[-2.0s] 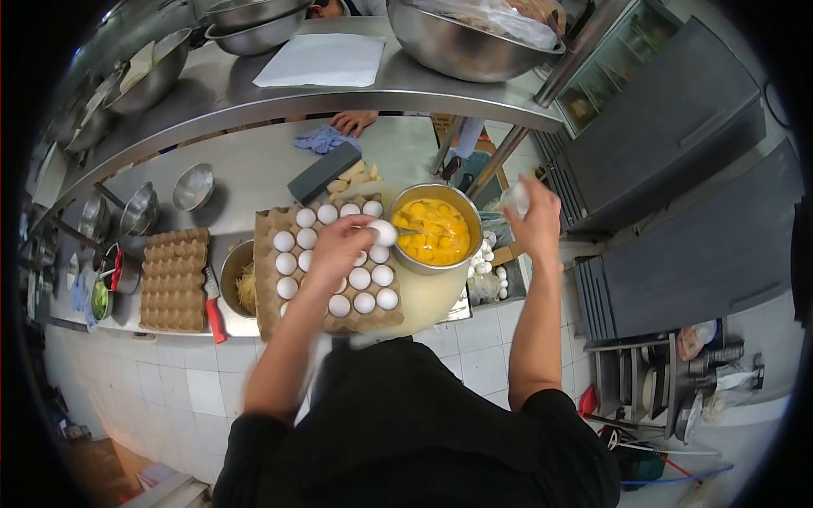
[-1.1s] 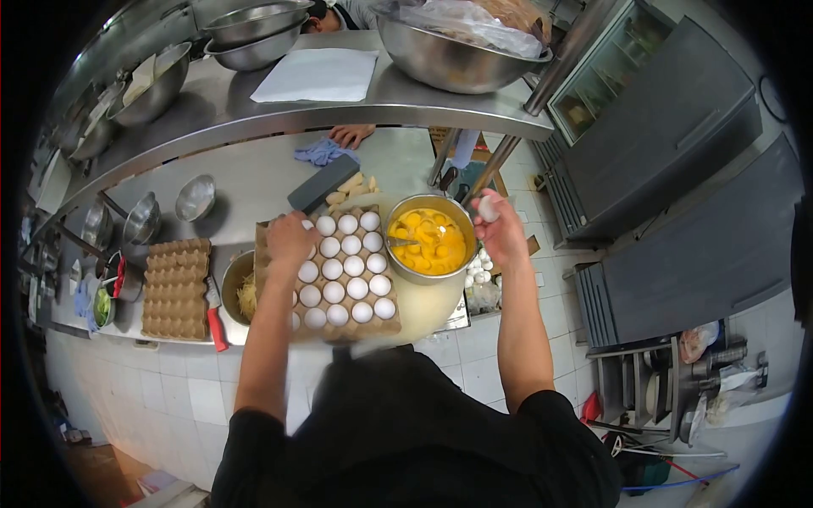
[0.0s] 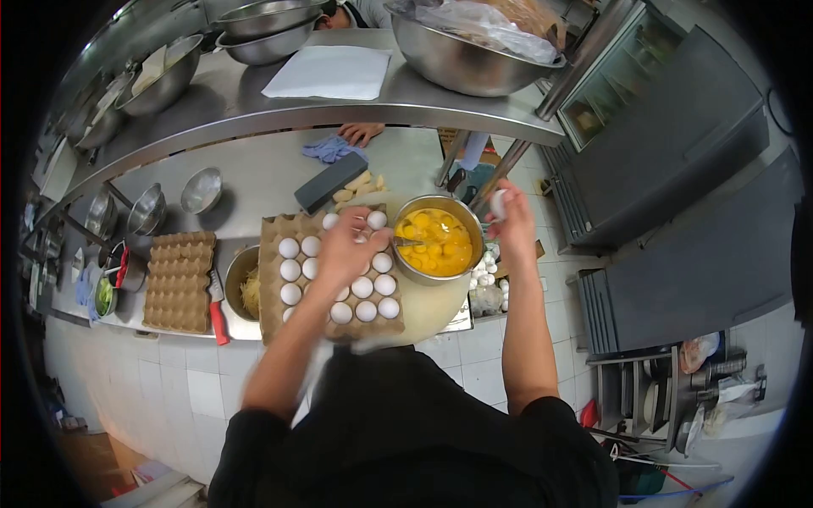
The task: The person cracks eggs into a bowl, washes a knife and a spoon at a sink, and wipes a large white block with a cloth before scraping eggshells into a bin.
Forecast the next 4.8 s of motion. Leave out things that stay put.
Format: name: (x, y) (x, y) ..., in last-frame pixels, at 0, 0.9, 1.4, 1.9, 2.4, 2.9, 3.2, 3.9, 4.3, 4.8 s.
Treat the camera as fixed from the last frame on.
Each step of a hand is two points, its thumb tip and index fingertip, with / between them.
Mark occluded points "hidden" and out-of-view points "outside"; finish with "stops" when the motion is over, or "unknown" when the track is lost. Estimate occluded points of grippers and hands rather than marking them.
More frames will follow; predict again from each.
white egg: (499, 203) (432, 208) hidden hidden hidden hidden hidden hidden hidden hidden
white egg: (288, 248) (321, 237) (425, 261) (492, 201) (451, 207) (528, 202) hidden hidden hidden hidden
white egg: (290, 269) (290, 269) (290, 269) (292, 267) (288, 262) (366, 261) (427, 267) (495, 211) (436, 209) hidden
white egg: (291, 293) (291, 293) (291, 293) (291, 293) (291, 293) (291, 293) (291, 293) (295, 289) (296, 279) (410, 278)
left hand: (386, 232)/(370, 214) (327, 240)/(315, 226) (423, 262)/(420, 243) (296, 263)/(278, 241) (294, 264)/(282, 252) (366, 263)/(359, 248) (426, 270)/(423, 253) (300, 289)/(290, 276) (299, 280)/(288, 265) (404, 278)/(400, 255)
right hand: (506, 191)/(501, 179) (424, 211)/(436, 196) (459, 255)/(467, 224) (505, 184)/(503, 179) (439, 208)/(447, 205) (507, 191)/(531, 181) (441, 273)/(450, 232) (509, 196)/(499, 190) (426, 210)/(438, 198) (488, 247)/(504, 211)

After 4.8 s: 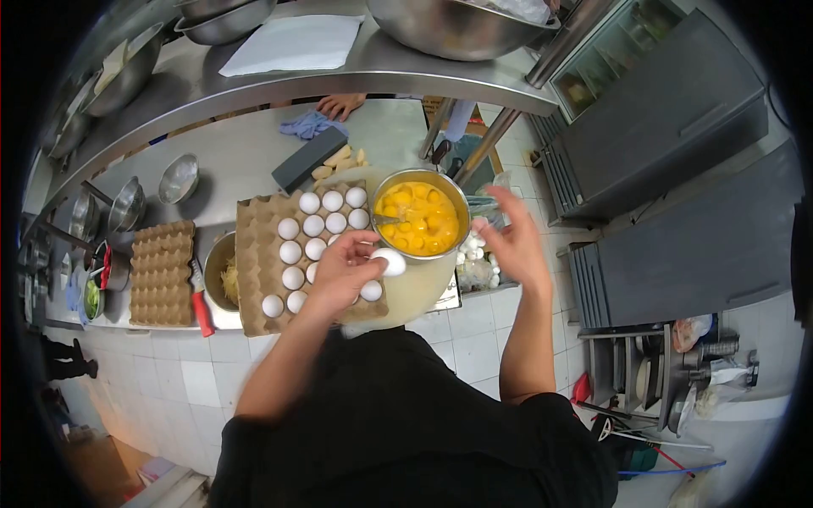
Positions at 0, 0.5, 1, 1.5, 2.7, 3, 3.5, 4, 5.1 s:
white egg: (389, 262) (479, 168) (432, 183) (527, 156) hidden hidden hidden hidden hidden
white egg: (272, 306) (271, 302) (270, 298) (358, 262) (458, 185) (418, 187) (436, 147) hidden hidden
white egg: (297, 301) (297, 301) (297, 301) hidden (299, 302) (299, 291) (352, 288) (405, 272) (415, 189)
left hand: (382, 260)/(378, 235) (310, 297)/(296, 268) (270, 308)/(265, 287) (360, 268)/(353, 246) (295, 310)/(297, 289) (301, 303)/(293, 278) (353, 298)/(349, 274) (406, 279)/(393, 247) (294, 281)/(286, 259)
right hand: (474, 225)/(491, 186) (488, 149)/(477, 147) (421, 181)/(419, 184) (503, 149)/(522, 130) (444, 180)/(442, 165) (402, 190)/(413, 183) (420, 147)/(437, 123) (425, 273)/(421, 235) (405, 190)/(414, 172)

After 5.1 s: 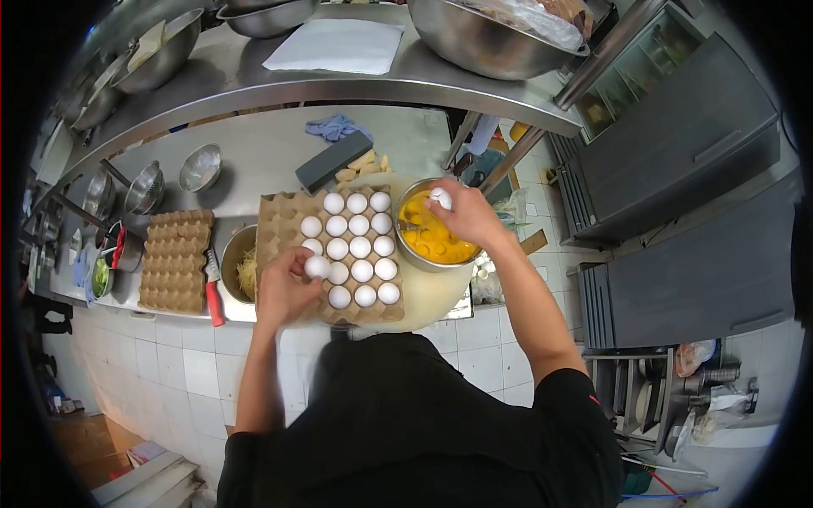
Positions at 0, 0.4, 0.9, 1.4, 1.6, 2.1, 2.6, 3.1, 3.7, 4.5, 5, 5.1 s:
white egg: (440, 198) (562, 203) hidden hidden hidden hidden hidden hidden hidden hidden hidden hidden
white egg: (318, 267) (388, 266) (496, 201) (515, 202) (471, 207) (445, 181) hidden hidden hidden hidden hidden hidden
white egg: (311, 248) (311, 248) (311, 248) (311, 248) (306, 247) (352, 250) (434, 257) (512, 182) (444, 195) hidden hidden hidden
white egg: (311, 226) (311, 226) (311, 226) (311, 226) (311, 226) (311, 226) (311, 226) (321, 223) (334, 220) (515, 190) (508, 197) (488, 198)
left hand: (315, 278)/(309, 256) (388, 273)/(382, 248) (407, 252)/(390, 217) (312, 259)/(315, 234) (303, 256)/(303, 233) (352, 257)/(347, 237) (435, 260)/(424, 232) (318, 237)/(323, 214) (337, 227)/(332, 209) (415, 213)/(397, 187) (341, 204)/(331, 187) (339, 198)/(330, 181)
right hand: (431, 198)/(440, 182) (549, 193)/(564, 183) (491, 202)/(490, 182) (524, 188)/(517, 180) (455, 203)/(459, 193) (432, 183)/(444, 165) (439, 264)/(444, 221) (515, 170)/(507, 164) (435, 194)/(445, 182) (503, 188)/(510, 174) (520, 184)/(505, 178) (487, 184)/(477, 182)

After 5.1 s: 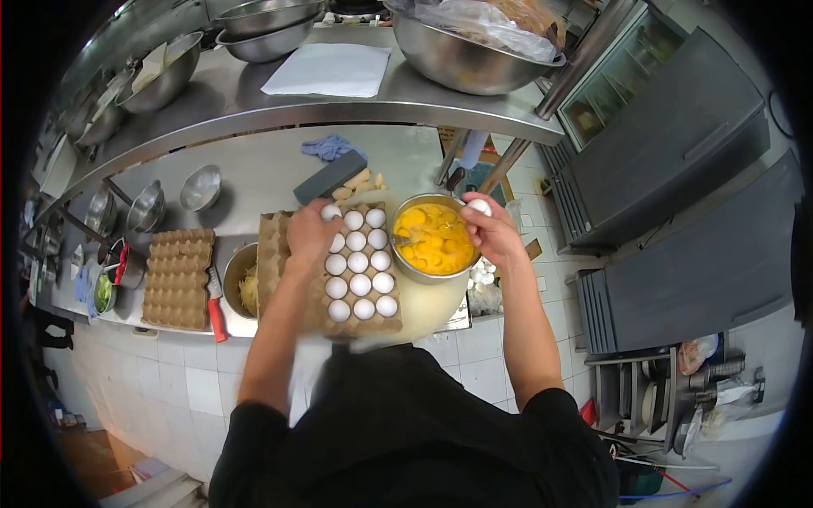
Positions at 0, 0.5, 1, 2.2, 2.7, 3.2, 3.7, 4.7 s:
white egg: (478, 210) (437, 209) (437, 205) hidden hidden hidden hidden hidden
white egg: (332, 213) (348, 220) (352, 230) (456, 263) (518, 198) (432, 211) hidden hidden
white egg: (353, 220) (353, 220) (353, 220) (353, 220) (357, 217) (361, 211) (425, 232) (469, 208)
left hand: (337, 215)/(327, 199) (348, 225)/(341, 209) (352, 236)/(344, 218) (444, 252)/(443, 236) (362, 225)/(355, 210) (364, 212)/(352, 201) (418, 226)/(414, 212) (342, 237)/(332, 225)
right hand: (476, 196)/(467, 195) (420, 213)/(430, 205) (423, 209)/(431, 207) (446, 260)/(441, 229) (525, 183)/(517, 179) (424, 218)/(431, 197) (509, 228)/(531, 206) (454, 210)/(457, 205)

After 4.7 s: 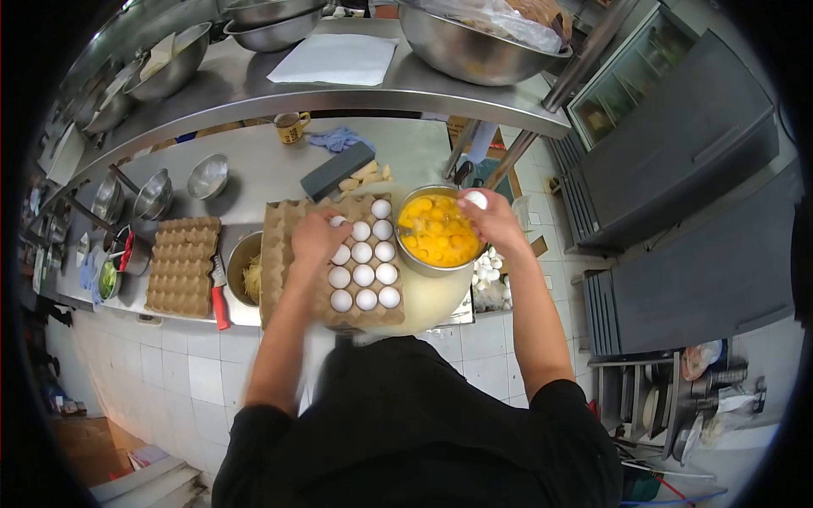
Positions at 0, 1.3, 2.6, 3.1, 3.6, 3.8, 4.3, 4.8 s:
empty cardboard egg tray: (183, 265) (183, 265) (183, 265) (183, 265) (183, 265) (183, 265) (180, 263) (168, 273)
white egg: (338, 224) (514, 182) hidden hidden hidden hidden hidden hidden
white egg: (339, 254) (341, 251) (421, 237) (533, 183) (480, 198) (445, 195) (423, 189) (545, 209)
left hand: (346, 226)/(337, 214) (343, 259)/(335, 251) (413, 234)/(414, 230) (397, 236)/(392, 224) (168, 293)/(164, 294) (173, 311)/(174, 318) (177, 295)/(184, 301) (164, 312)/(168, 314)
right hand: (460, 202)/(463, 197) (525, 174)/(520, 165) (520, 218)/(541, 198) (532, 171)/(532, 164) (482, 189)/(475, 183) (432, 191)/(431, 191) (417, 200)/(423, 181) (533, 198)/(553, 189)

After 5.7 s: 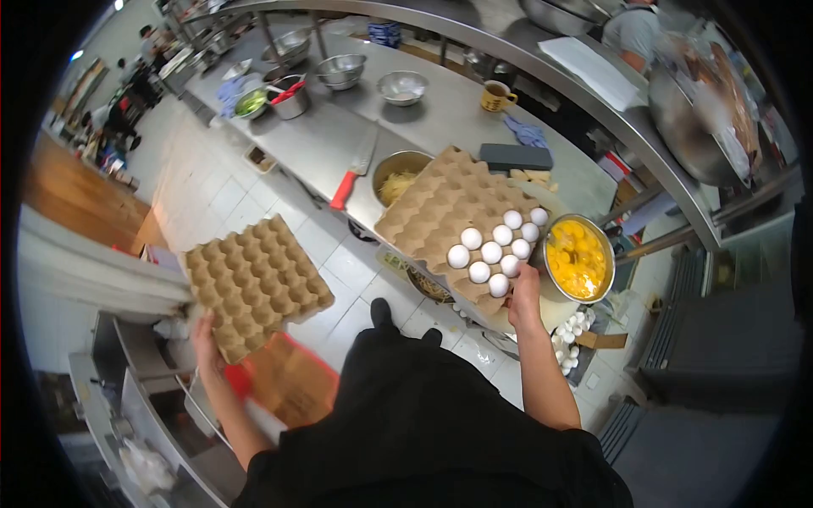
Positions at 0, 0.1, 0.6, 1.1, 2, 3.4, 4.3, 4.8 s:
cardboard tray of eggs: (464, 230) (464, 231) (461, 223) (355, 274) (335, 387) (451, 304) stops
empty cardboard egg tray: (258, 284) (265, 302) (309, 336) (293, 359) (327, 395) hidden hidden hidden
steel bowl of cracked eggs: (577, 258) (577, 258) (577, 258) (577, 258) (577, 258) (577, 258) (570, 263) (548, 246)
left hand: (209, 308)/(215, 302) (222, 326)/(229, 321) (277, 344)/(279, 333) (271, 350)/(276, 326) (308, 422)/(305, 402) (425, 368)/(419, 362) (312, 419)/(313, 419) (312, 363)/(312, 362)
right hand: (518, 262)/(511, 260) (527, 254)/(513, 251) (526, 253)/(507, 237) (451, 293)/(427, 281) (379, 359)/(385, 365) (453, 308)/(460, 305) (585, 286)/(578, 287) (570, 277)/(564, 273)

